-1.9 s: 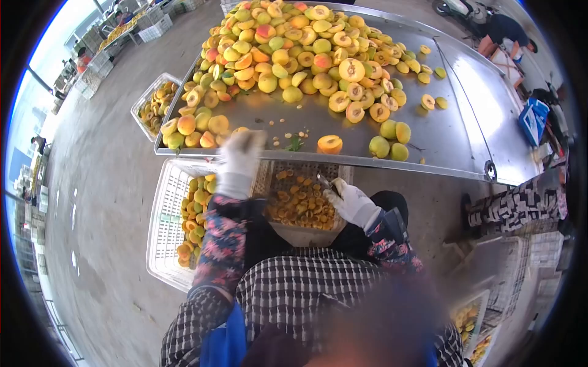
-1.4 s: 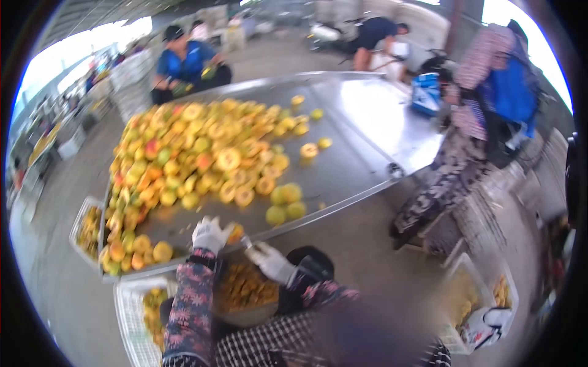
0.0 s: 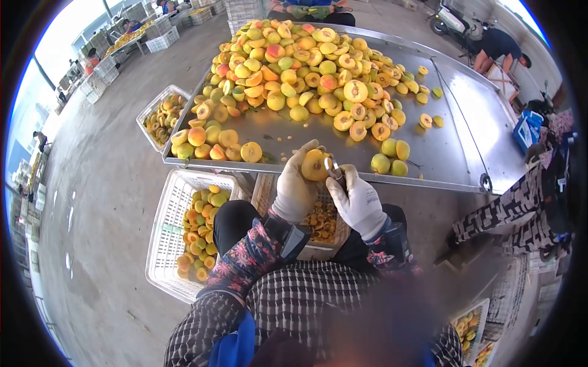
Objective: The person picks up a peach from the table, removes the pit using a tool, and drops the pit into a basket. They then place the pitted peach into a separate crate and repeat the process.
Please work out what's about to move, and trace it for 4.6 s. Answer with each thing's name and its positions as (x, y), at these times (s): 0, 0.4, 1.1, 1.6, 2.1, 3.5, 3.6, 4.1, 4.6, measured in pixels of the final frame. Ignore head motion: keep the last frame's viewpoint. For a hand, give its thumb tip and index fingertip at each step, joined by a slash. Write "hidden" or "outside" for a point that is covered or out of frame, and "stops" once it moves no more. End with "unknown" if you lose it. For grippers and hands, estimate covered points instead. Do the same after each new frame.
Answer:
metal pitting tool: (334, 170) (328, 177) (315, 186) (319, 183) (320, 174) (328, 178) (330, 176) stops
orange peach half: (315, 165) (317, 168) (312, 174) (315, 167) (313, 162) (332, 167) (336, 166) (335, 166) (328, 164)
left hand: (299, 149)/(313, 143) (301, 152)/(319, 145) (299, 160)/(312, 160) (305, 163)/(311, 155) (293, 147)/(308, 146) (318, 150)/(323, 149) (320, 150)/(326, 149) (319, 151)/(325, 147) (306, 156)/(323, 152)
right hand: (331, 184)/(340, 174) (326, 190)/(334, 180) (317, 202)/(323, 185) (315, 195)/(322, 183) (321, 186)/(329, 178) (326, 187)/(328, 185) (327, 188)/(333, 184) (328, 184)/(328, 182) (335, 191)/(338, 180)

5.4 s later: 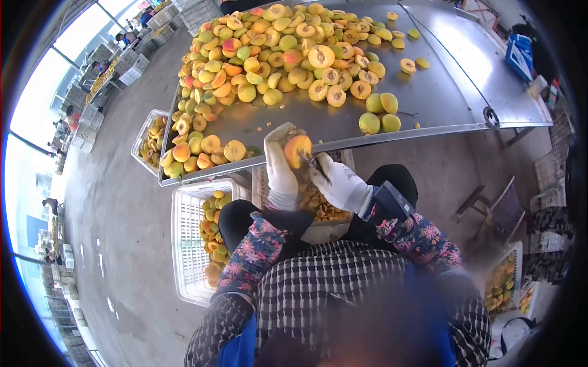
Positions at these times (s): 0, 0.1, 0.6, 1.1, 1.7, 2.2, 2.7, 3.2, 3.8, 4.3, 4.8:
metal pitting tool: (311, 161) (307, 162) (304, 166) (308, 173) (315, 168) (310, 172) (307, 171) (316, 175) (305, 174) (307, 177) (311, 173)
orange peach half: (298, 150) (298, 151) (299, 150) (309, 159) (308, 161) (303, 165) (303, 160) (311, 167) (321, 170) (313, 165) (307, 161)
left hand: (268, 140)/(288, 130) (271, 138)/(294, 134) (279, 139)/(298, 141) (291, 135)/(310, 148) (293, 131)/(307, 145) (297, 135)/(304, 153) (289, 135)/(300, 145) (298, 140)/(310, 154) (308, 140)/(323, 156) (307, 134)/(326, 152) (293, 141)/(303, 145)
right hand: (312, 174)/(316, 167) (309, 175)/(314, 169) (305, 186)/(304, 177) (307, 182)/(313, 176) (318, 174)/(314, 187) (310, 182)/(310, 192) (309, 182)/(303, 185) (319, 186)/(311, 195) (307, 180)/(304, 184) (310, 187)/(311, 185) (322, 176)/(311, 180)

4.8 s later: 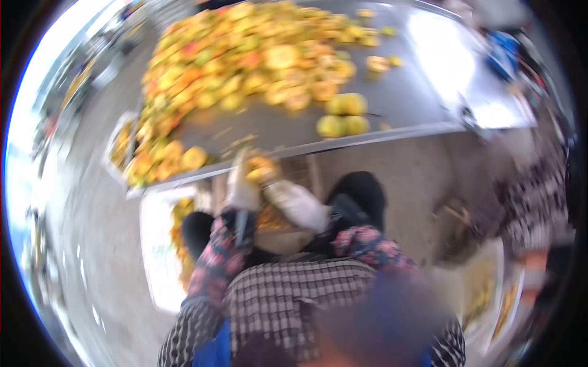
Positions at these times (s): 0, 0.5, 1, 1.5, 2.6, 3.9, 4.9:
metal pitting tool: (264, 182) (267, 177) (268, 197) (272, 195) (241, 168) (254, 184) (273, 178)
orange peach half: (260, 169) (215, 170) hidden hidden hidden hidden hidden
yellow peach half: (278, 92) (278, 92) (278, 92) (298, 100) (234, 155) (253, 172) hidden
peach pit with flesh: hidden (256, 176) (260, 199) hidden hidden hidden hidden
left hand: (245, 148)/(255, 153) (206, 160)/(209, 153) (199, 153)/(197, 141) (304, 97)/(291, 83) (201, 142)/(222, 131) (236, 146)/(253, 156) (249, 136)/(251, 139)
right hand: (273, 186)/(262, 190) (271, 184)/(265, 194) (274, 208)/(274, 185) (279, 208)/(276, 184) (239, 181)/(247, 168) (254, 195)/(252, 194) (275, 188)/(275, 197)

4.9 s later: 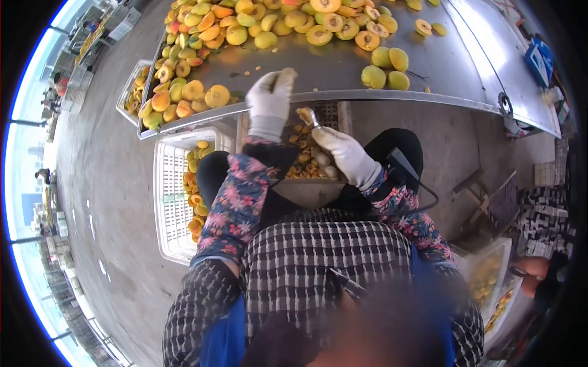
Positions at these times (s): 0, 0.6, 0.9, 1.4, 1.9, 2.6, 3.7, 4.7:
metal pitting tool: (313, 121) (310, 149) (307, 137) (299, 110) (283, 121) (287, 128) hidden hidden
green-yellow peach half: (373, 77) (373, 77) (375, 74) (272, 85) (276, 108) (282, 103) hidden hidden
left hand: (289, 72)/(289, 77) (370, 66)/(361, 49) (384, 75)/(374, 57) (244, 64)/(270, 62) (256, 81)/(278, 87) (261, 80)/(279, 84) (174, 126)/(176, 127) (320, 80)/(304, 80)
right hand: (315, 133)/(312, 143) (322, 163)/(319, 145) (321, 165)/(322, 155) (306, 133)/(308, 119) (286, 135)/(290, 117) (297, 117)/(284, 136) (298, 157)/(305, 144) (323, 164)/(325, 161)

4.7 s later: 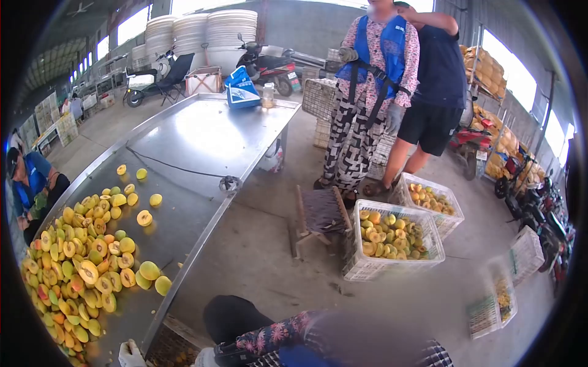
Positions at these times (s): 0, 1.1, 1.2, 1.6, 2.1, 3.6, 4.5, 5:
left hand: (131, 340)/(129, 344) (127, 340)/(132, 351) (127, 340)/(132, 350) (127, 341)/(132, 350) (128, 341)/(133, 350) (128, 341)/(132, 350) (128, 341)/(131, 348) (118, 351)/(123, 350)

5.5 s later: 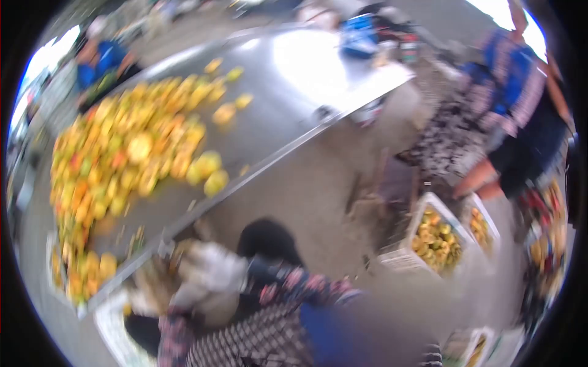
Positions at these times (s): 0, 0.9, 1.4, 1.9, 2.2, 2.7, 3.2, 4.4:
metal pitting tool: (167, 249) (212, 144) (196, 118) (187, 102) (153, 136) (164, 160) (127, 236) (114, 250)
large yellow peach half: (140, 147) (140, 147) (140, 147) (140, 147) (140, 147) (130, 206) (104, 232) (123, 248)
green-yellow peach half: (216, 183) (216, 183) (180, 205) (185, 213) (185, 213) hidden hidden hidden
left hand: (205, 288)/(206, 285) (231, 301)/(226, 293) (123, 241)/(123, 234) (126, 239)/(124, 234) (122, 239)/(120, 233) (122, 200)/(125, 187) (86, 235)/(96, 220) (90, 255)/(104, 237)
right hand: (187, 270)/(179, 257) (210, 161)/(212, 155) (189, 121)/(196, 117) (189, 110)/(191, 107) (154, 144)/(157, 140) (160, 176)/(160, 170) (135, 256)/(132, 246) (125, 267)/(123, 253)

